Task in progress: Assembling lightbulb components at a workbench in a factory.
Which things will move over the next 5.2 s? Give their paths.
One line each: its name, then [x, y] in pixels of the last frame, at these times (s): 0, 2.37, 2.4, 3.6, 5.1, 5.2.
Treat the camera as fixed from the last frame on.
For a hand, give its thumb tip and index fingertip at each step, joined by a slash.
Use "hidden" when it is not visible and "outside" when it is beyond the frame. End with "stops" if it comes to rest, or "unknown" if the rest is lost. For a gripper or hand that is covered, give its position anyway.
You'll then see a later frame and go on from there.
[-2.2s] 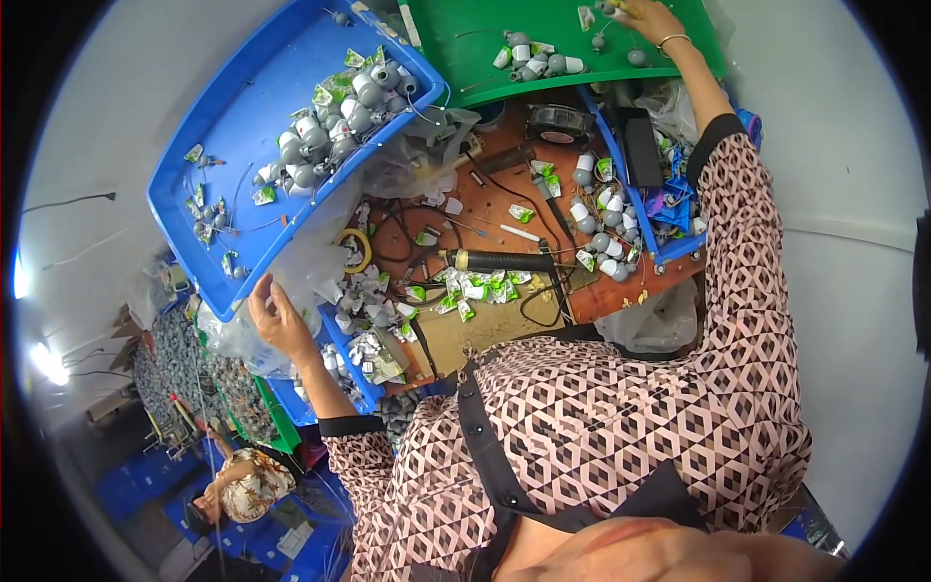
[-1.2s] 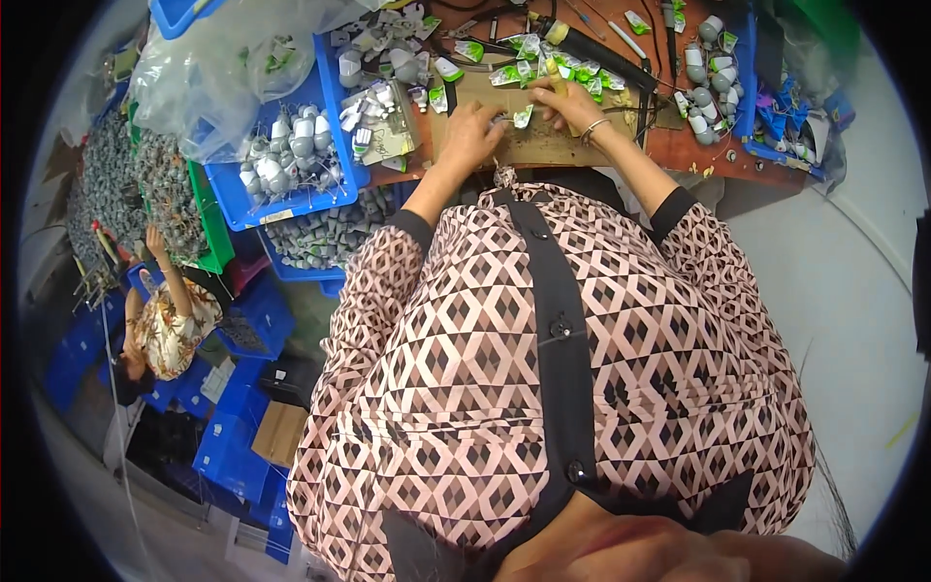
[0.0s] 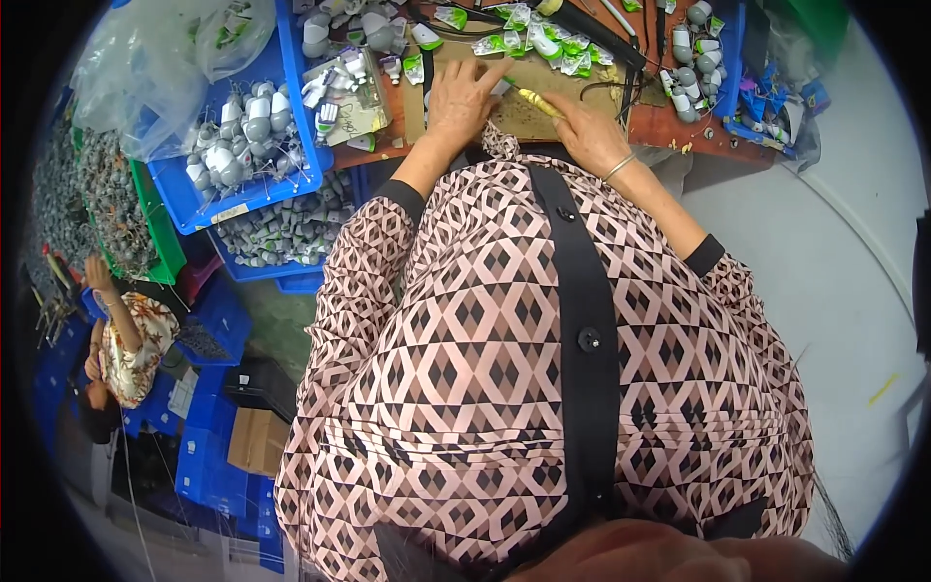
yellow-handled tool: [535, 100] [529, 102] [529, 102] [807, 44] [553, 71] [583, 74]
grey and white bulb with green tag: [500, 87] [510, 91] [511, 91] outside hidden hidden
left hand: [496, 98]/[499, 73] [507, 98]/[499, 85] [507, 99]/[500, 85] outside [529, 50]/[529, 47] [513, 54]/[512, 51]
right hand: [559, 116]/[547, 89] [554, 123]/[542, 110] [554, 125]/[542, 112] [777, 22]/[778, 18] [552, 84]/[553, 62] [564, 87]/[566, 70]

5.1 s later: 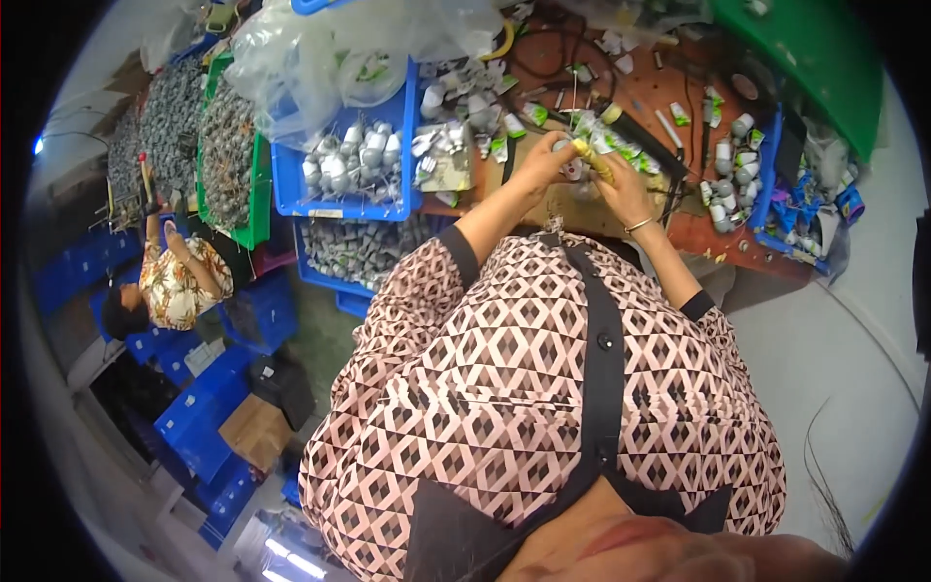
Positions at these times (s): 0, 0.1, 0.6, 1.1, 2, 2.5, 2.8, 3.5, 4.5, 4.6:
yellow-handled tool: [592, 159] [616, 163] [595, 154] [582, 169] [560, 174] hidden hidden hidden [740, 94] [755, 65]
grey and white bulb with green tag: [567, 151] [569, 165] [537, 151] [489, 153] [492, 155] [499, 152] [501, 155] [517, 163] [555, 83] [513, 20]
left hand: [575, 139]/[575, 138] [563, 142]/[562, 140] [538, 172]/[528, 139] [543, 170]/[544, 158] [543, 172]/[539, 163] [545, 168]/[543, 163] [545, 176]/[543, 170] [561, 177]/[565, 196] [560, 76]/[567, 74] outside
right hand: [591, 169]/[593, 152] [600, 173]/[603, 159] [588, 169]/[597, 157] [593, 186]/[592, 168] [579, 195]/[567, 178] [562, 195]/[564, 196] [571, 199]/[571, 196] [570, 206]/[569, 200] [714, 90]/[713, 90] [737, 59]/[736, 56]

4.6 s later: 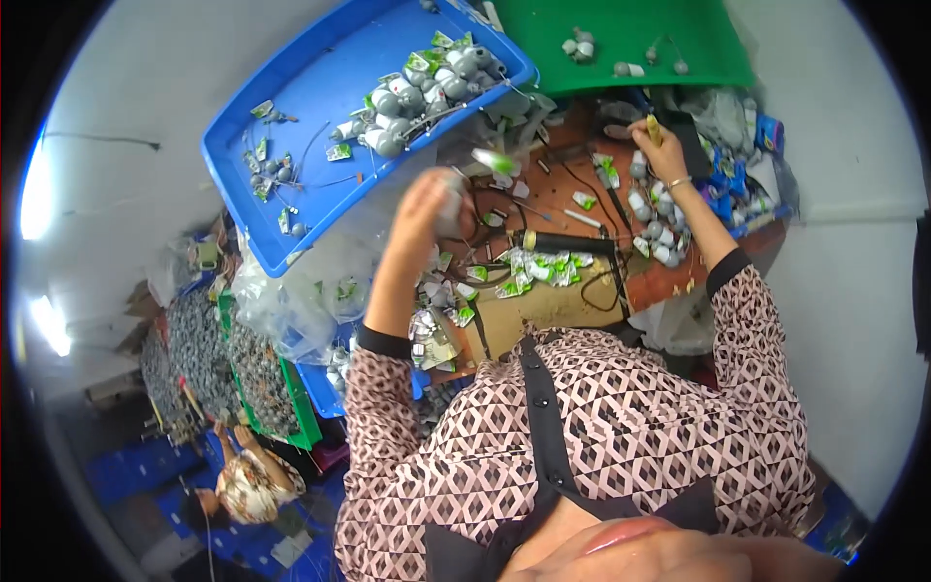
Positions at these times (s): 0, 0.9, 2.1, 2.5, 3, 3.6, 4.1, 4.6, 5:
yellow-handled tool: [653, 129] [699, 69] [574, 281] [589, 274] [559, 289] [551, 291] [547, 296] [548, 297] [567, 255]
grey and white bulb with green tag: [579, 47] [702, 68] [529, 279] [515, 316] [529, 279] [532, 280] [539, 286] [544, 288] [537, 282]
left hand: [448, 184]/[463, 178] [441, 194]/[445, 181] [531, 294]/[526, 274] [553, 302]/[550, 294] [530, 288]/[529, 277] [532, 287]/[525, 279] [537, 295]/[532, 287] [540, 299]/[536, 290] [536, 292]/[531, 278]
right hand: [637, 136]/[637, 132] [697, 84]/[700, 76] [571, 294]/[569, 288] [582, 293]/[583, 278] [569, 299]/[563, 283] [563, 300]/[553, 286] [564, 313]/[560, 306] [558, 315]/[559, 313] [583, 271]/[577, 247]

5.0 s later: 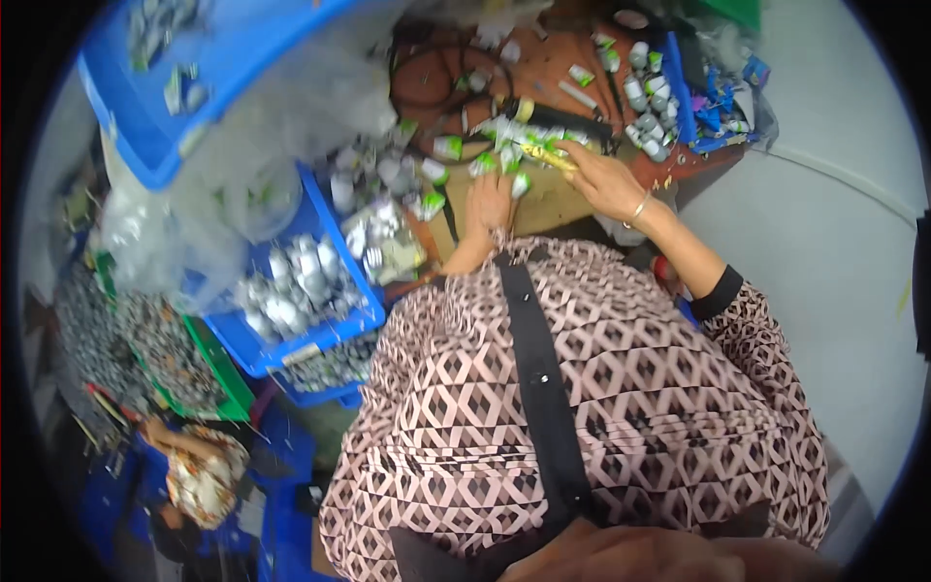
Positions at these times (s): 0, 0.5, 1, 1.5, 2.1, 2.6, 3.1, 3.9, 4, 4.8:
yellow-handled tool: [547, 156] outside outside outside [541, 132] [579, 217] [556, 190] [563, 278] [563, 278] [558, 164]
grey and white bulb with green tag: [515, 186] [461, 122] [336, 2] [302, 28] hidden hidden hidden hidden hidden hidden
grey and white bulb with wire: hidden outside outside outside [521, 156] [318, 271] [316, 250] hidden hidden hidden
left hand: [514, 199]/[506, 185] [505, 149]/[502, 158] outside outside [497, 161]/[512, 129] [333, 265]/[319, 267] [329, 258]/[314, 254] [350, 284]/[339, 276] [346, 233]/[335, 225] [345, 201]/[336, 192]
right hand: [570, 176]/[559, 146] outside outside outside [523, 139]/[516, 156] [579, 241]/[583, 232] [571, 208]/[567, 189] [688, 14]/outside [708, 51]/[694, 26] [587, 183]/[587, 170]

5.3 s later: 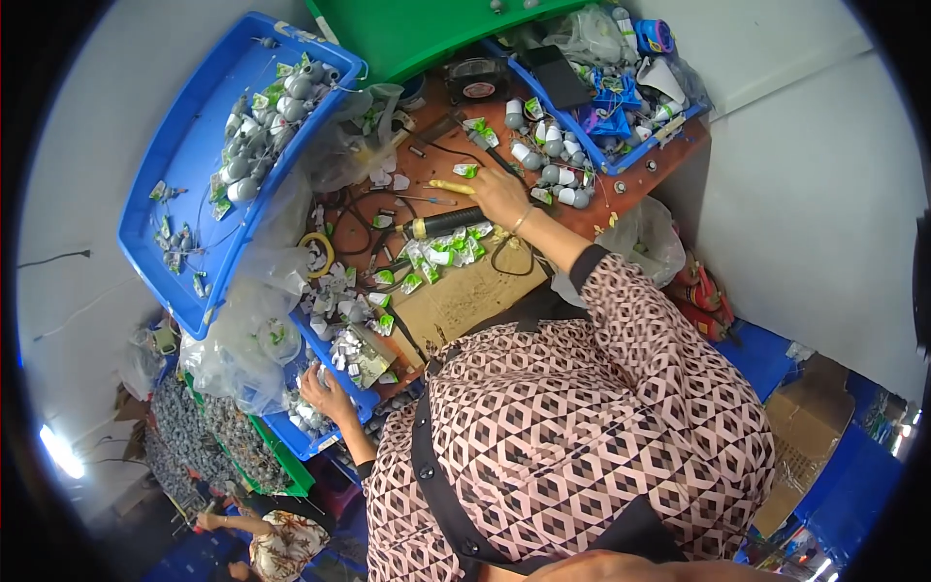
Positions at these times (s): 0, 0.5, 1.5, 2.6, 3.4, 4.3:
yellow-handled tool: [451, 186] [454, 208] stops
grey and white bulb with red dot: [573, 196] [547, 181] [404, 283] [333, 361] [344, 380] [351, 390]
left hand: [325, 372]/[317, 367] [318, 367]/[310, 361] [434, 271]/[427, 247] [361, 334]/[370, 312] [369, 357]/[375, 338] [371, 379]/[369, 364]
right hand: [475, 197]/[475, 187] [550, 191]/[551, 174] [470, 255]/[452, 254] [420, 360]/[418, 364] [411, 303]/[412, 304] [394, 335]/[400, 332]

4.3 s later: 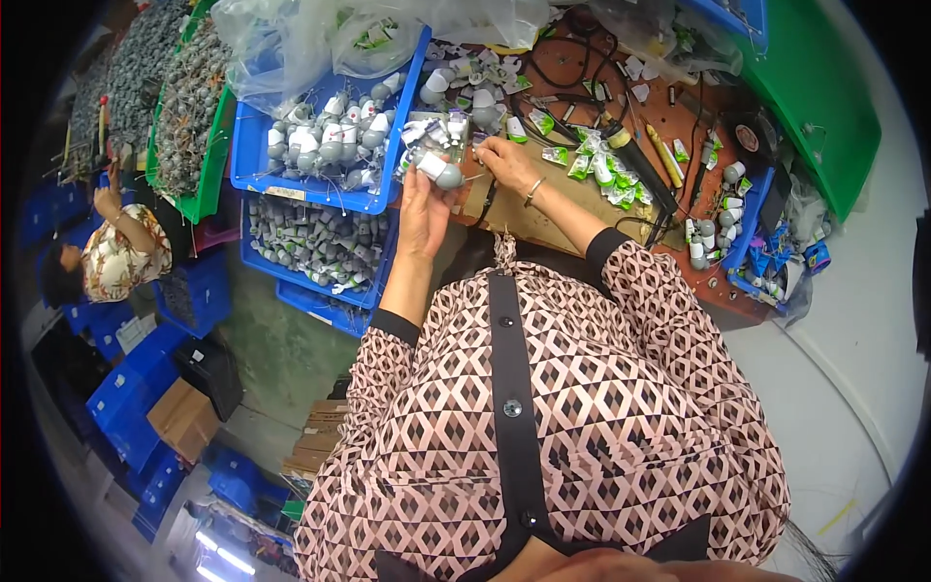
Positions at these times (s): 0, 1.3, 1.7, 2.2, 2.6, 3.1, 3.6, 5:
grey and white bulb with red dot: [439, 170] [459, 161] [475, 138] [550, 178] [536, 177] [525, 177] [523, 181] [520, 187]
grey and white bulb with green tag: [698, 256] [698, 256] [698, 256] [721, 222] [701, 219] [701, 223] stops
left hand: [422, 173]/[426, 154] [446, 159]/[447, 144] [462, 143]/[463, 129] [543, 162]/[551, 154] [528, 166]/[534, 162] [517, 166]/[523, 161] [515, 171]/[521, 165] [508, 179]/[517, 172]
right hand: [476, 151]/[479, 153] [481, 141]/[486, 144] [508, 142]/[504, 136] [699, 215]/[708, 213] [685, 226]/[702, 219] [687, 226]/[705, 219] [715, 198]/[728, 185] [732, 142]/[739, 132]

